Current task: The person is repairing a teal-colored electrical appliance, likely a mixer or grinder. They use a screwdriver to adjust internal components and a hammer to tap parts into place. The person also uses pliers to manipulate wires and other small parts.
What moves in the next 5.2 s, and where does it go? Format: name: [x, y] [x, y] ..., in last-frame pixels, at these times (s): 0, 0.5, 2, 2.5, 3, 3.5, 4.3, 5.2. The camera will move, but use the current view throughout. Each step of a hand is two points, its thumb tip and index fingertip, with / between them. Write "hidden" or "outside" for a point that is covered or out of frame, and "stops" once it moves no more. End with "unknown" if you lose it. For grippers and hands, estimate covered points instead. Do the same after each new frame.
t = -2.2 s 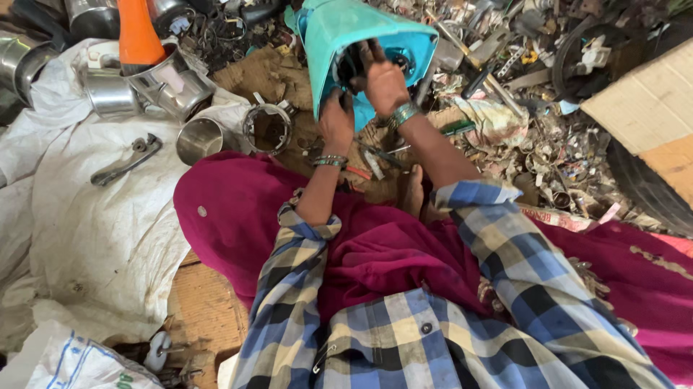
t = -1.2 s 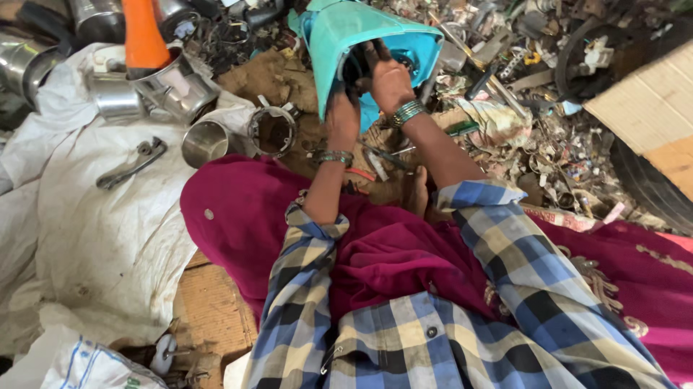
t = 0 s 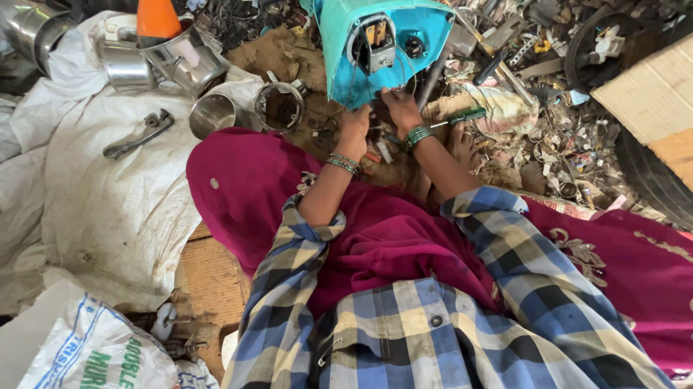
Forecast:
teal mixer housing with motor: [381, 41] [378, 41] [382, 24] [378, 32] [377, 44] [377, 44] [383, 39] [383, 36]
green-handled screwdriver: [455, 119] [455, 119] [455, 119] [455, 119] [451, 131] [465, 112] [423, 58] [391, 69]
left hand: [369, 105]/[370, 110] [359, 93]/[357, 95] [364, 72]/[361, 67] [367, 93]/[363, 90] [364, 106]/[351, 108] [359, 114]/[352, 118] [349, 75]/[336, 65] [361, 64]/[344, 3]
right hand: [383, 88]/[384, 90] [374, 99]/[375, 101] [376, 62]/[398, 14] [394, 72]/[408, 24] [461, 128]/[462, 120] [469, 108]/[465, 101] [422, 76]/[420, 56] [410, 94]/[413, 80]

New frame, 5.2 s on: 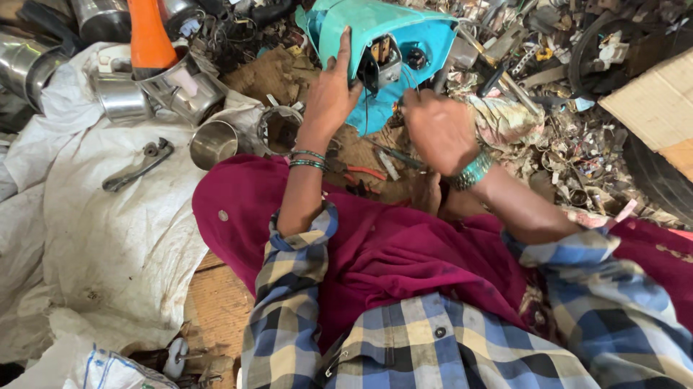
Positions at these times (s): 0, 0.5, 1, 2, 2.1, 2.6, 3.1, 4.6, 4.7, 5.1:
teal mixer housing with motor: [382, 54] [392, 52] [392, 38] [396, 27] [399, 26] [398, 15] [397, 15] [389, 29] [386, 33] [368, 52]
green-handled screwdriver: [403, 104] [417, 130] [435, 105] [427, 79] [427, 73] [423, 67] [432, 57] [439, 70] [426, 83] [457, 126]
left hand: [363, 83]/[344, 27] [396, 41]/[391, 7] outside [406, 1]/[389, 2] [406, 1]/[389, 2] outside outside outside unknown
right hand: [414, 110]/[416, 97] [411, 139]/[415, 124] [415, 129]/[420, 109] [408, 109]/[415, 87] [403, 108]/[411, 89] [401, 97]/[398, 104] [412, 87]/[408, 82] [427, 95]/[419, 78] [418, 111]/[412, 92] [448, 111]/[445, 110]

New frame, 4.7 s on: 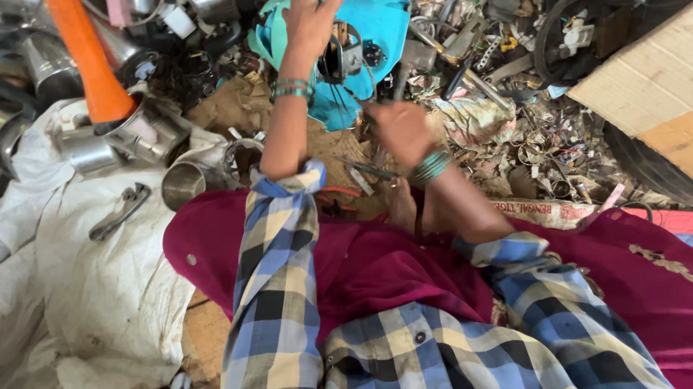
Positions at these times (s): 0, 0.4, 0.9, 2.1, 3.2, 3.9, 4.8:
teal mixer housing with motor: [343, 49] [318, 77] [332, 81] [334, 84] [329, 81] [332, 87] [327, 83]
green-handled screwdriver: [365, 108] [421, 133] [427, 143] stops
right hand: [379, 125]/[370, 107] [414, 118]/[411, 117] [332, 127]/[335, 136] [355, 130]/[354, 141] [340, 132]/[339, 118] [347, 181]/[339, 174] [328, 139]/[325, 148]

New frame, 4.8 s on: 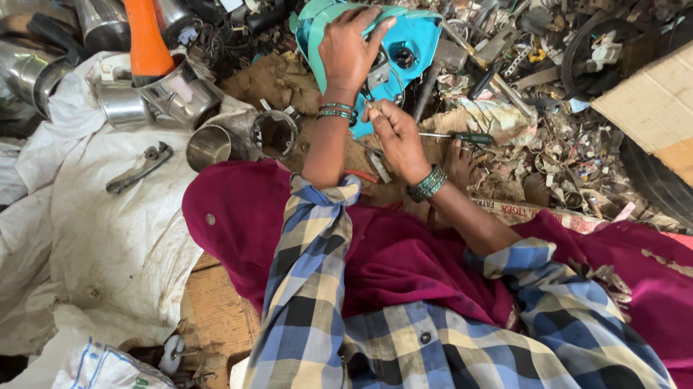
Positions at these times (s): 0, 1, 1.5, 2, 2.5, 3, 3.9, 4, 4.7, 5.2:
teal mixer housing with motor: [374, 59] [369, 67] [367, 67] [357, 84] [362, 71] [363, 66] [367, 61] [368, 55] [359, 45] [358, 44]
left hand: [392, 21]/[377, 9] [333, 96]/[330, 94] [354, 129]/[357, 125] [347, 152]/[347, 145] [347, 159]/[346, 151] [364, 165]/[366, 157] [356, 159]/[365, 154] [361, 162]/[367, 155] [354, 117]/[337, 98] [376, 37]/[368, 20]
right hand: [373, 112]/[367, 122] [360, 192]/[343, 181] [380, 170]/[367, 167] [390, 110]/[399, 109] [341, 133]/[358, 122] [361, 94]/[359, 96] [366, 77]/[355, 83] [363, 70]/[354, 81] [371, 77]/[368, 91] [412, 50]/[400, 62]

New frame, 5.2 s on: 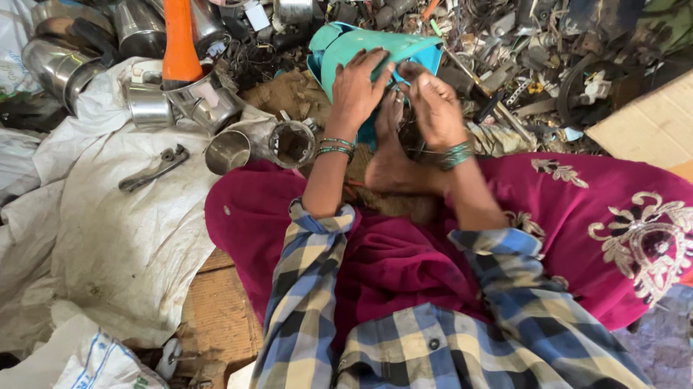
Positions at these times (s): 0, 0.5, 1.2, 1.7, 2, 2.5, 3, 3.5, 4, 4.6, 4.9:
teal mixer housing with motor: [374, 70] [374, 65] [377, 66] [370, 70] [364, 83] [371, 82] [375, 73] [366, 68] [374, 60] [379, 56] [381, 63]
left hand: [391, 65]/[384, 51] [401, 60]/[388, 44] [397, 59]/[384, 43] [377, 68]/[371, 47] [370, 71]/[363, 48] [371, 74]/[362, 50] [368, 119]/[363, 116] [366, 134]/[364, 132] [357, 132]/[357, 128] [390, 50]/[383, 25] [385, 40]/[381, 22]
right hand: [424, 78]/[412, 87] [423, 84]/[416, 106] [407, 99]/[399, 126] [367, 143]/[372, 143] [376, 163]/[374, 159] [411, 167]/[409, 166] [412, 184]/[413, 186] [384, 189]/[393, 185] [367, 91]/[370, 83] [402, 78]/[394, 86] [380, 110]/[378, 122]

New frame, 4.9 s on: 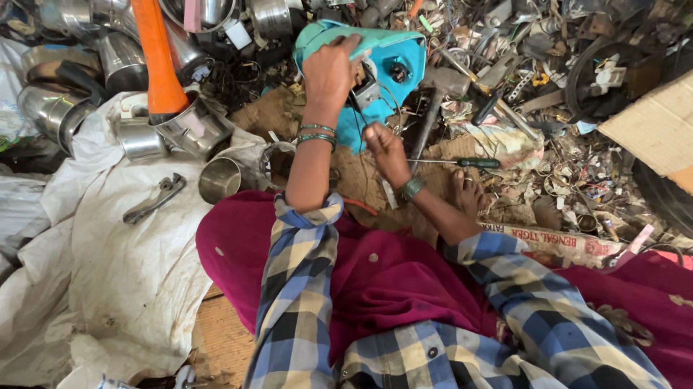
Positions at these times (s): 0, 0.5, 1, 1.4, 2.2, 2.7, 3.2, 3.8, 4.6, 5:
teal mixer housing with motor: [363, 78] [358, 77] [351, 82] [343, 84] [342, 87] [345, 91] [363, 85] [354, 90] [365, 90] [364, 91]
green-handled screwdriver: [459, 162] [459, 162] [459, 162] [459, 162] [459, 162] [459, 162] [459, 162] [448, 114] [420, 102] [417, 99]
left hand: [362, 55]/[355, 36] [336, 52]/[335, 34] [333, 47]/[322, 29] [305, 67]/[299, 49] [303, 88]/[302, 64] [310, 83]/[310, 59] [357, 73]/[339, 50] [351, 71]/[344, 41] [362, 71]/[354, 40] [365, 68]/[355, 40]
right hand: [367, 129]/[366, 141] [358, 156]/[359, 155] [380, 94]/[386, 83] [367, 109]/[371, 111] [408, 141]/[412, 142] [453, 133]/[452, 124] [487, 167]/[483, 157] [481, 126]/[469, 108] [439, 111]/[436, 101] [436, 111]/[433, 102]

